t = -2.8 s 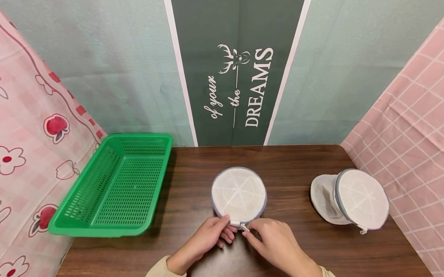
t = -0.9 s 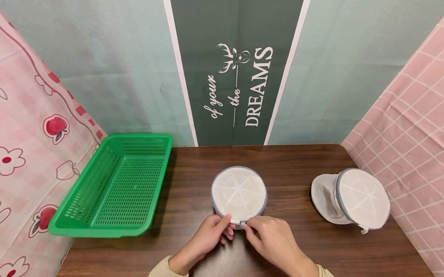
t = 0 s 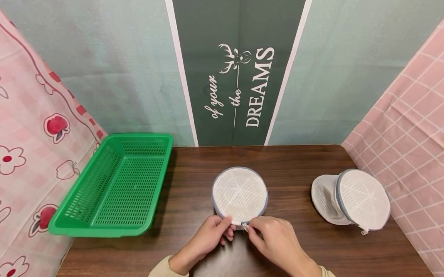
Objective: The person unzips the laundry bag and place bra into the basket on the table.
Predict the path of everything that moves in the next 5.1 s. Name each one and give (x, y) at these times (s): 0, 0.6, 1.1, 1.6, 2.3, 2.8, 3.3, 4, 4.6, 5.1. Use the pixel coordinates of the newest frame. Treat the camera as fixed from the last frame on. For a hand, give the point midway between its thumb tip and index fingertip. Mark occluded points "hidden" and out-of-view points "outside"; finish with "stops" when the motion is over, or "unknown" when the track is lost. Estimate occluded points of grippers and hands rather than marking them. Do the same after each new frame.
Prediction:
right hand: (256, 236) (257, 236) (260, 234) (264, 233) (272, 229) (274, 226) (279, 222) (281, 217) (283, 211) (283, 206)

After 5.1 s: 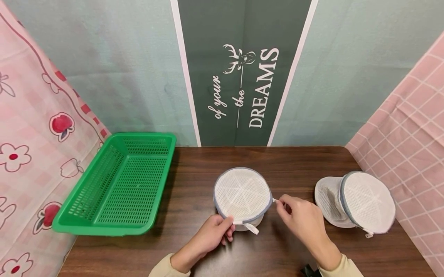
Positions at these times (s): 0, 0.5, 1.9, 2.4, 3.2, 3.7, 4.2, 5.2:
left hand: (238, 228) (238, 229) (237, 225) (233, 219) (230, 211) (226, 206) (223, 202) (240, 218)
right hand: (286, 207) (286, 206) (288, 202) (288, 209) (286, 216) (281, 223) (275, 227) (269, 228)

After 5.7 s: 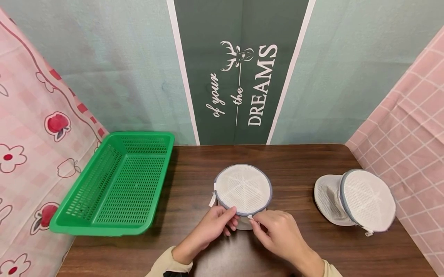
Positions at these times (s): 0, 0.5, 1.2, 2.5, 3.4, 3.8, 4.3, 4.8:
right hand: (260, 229) (257, 228) (258, 229) (258, 227) (264, 227) (268, 226) (271, 224) (275, 223)

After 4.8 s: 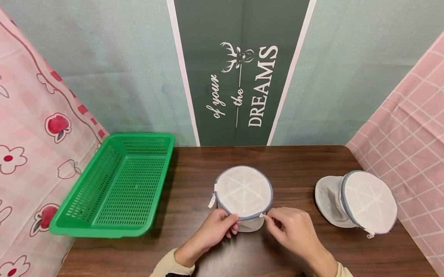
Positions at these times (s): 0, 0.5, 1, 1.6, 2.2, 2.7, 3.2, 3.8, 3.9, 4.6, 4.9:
left hand: (244, 224) (243, 224) (243, 225) (243, 225) (243, 225) (242, 226) (243, 226) (243, 227) (243, 226) (238, 219) (234, 212)
right hand: (275, 225) (282, 221) (284, 219) (286, 213) (289, 207) (290, 202) (290, 197) (289, 194) (289, 194) (290, 203) (289, 208)

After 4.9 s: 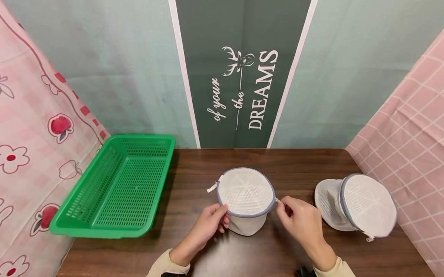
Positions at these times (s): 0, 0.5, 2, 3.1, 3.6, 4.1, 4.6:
left hand: (233, 214) (226, 207) (240, 224) stops
right hand: (289, 210) (285, 220) (271, 231) (261, 234) (256, 236) stops

